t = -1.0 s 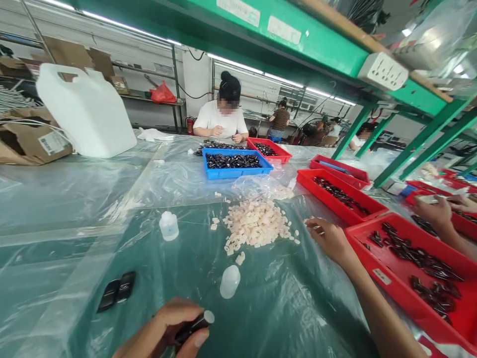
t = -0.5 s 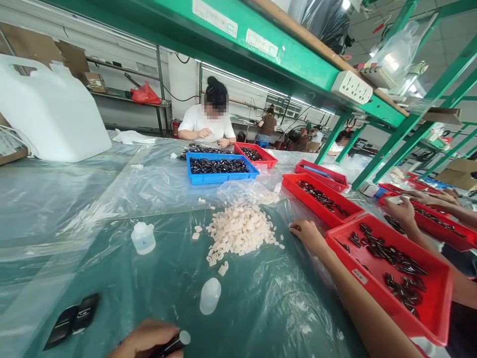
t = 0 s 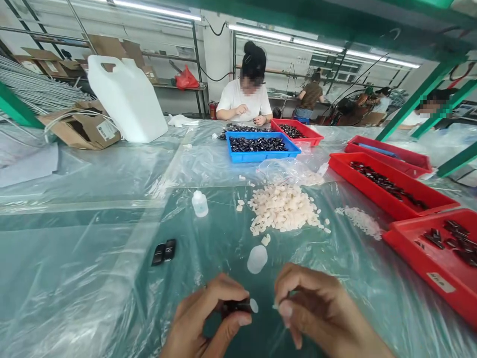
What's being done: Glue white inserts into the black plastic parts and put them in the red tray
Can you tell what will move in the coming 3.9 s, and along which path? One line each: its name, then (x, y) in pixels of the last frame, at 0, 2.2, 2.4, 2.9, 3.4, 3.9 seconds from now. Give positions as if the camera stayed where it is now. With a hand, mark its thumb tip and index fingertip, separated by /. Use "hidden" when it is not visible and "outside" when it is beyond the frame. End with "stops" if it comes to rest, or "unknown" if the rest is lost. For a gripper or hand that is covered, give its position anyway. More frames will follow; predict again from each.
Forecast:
translucent glue bottle: (257, 260) (257, 260) (257, 260) (251, 263) (265, 269) (266, 268)
black plastic part: (170, 250) (170, 250) (172, 249) (176, 248) (227, 273) hidden
right hand: (283, 298)/(284, 309) (397, 181)/(391, 186) (319, 232)/(312, 223) (254, 270)/(249, 251) (270, 278)/(265, 253) (272, 276)/(264, 258)

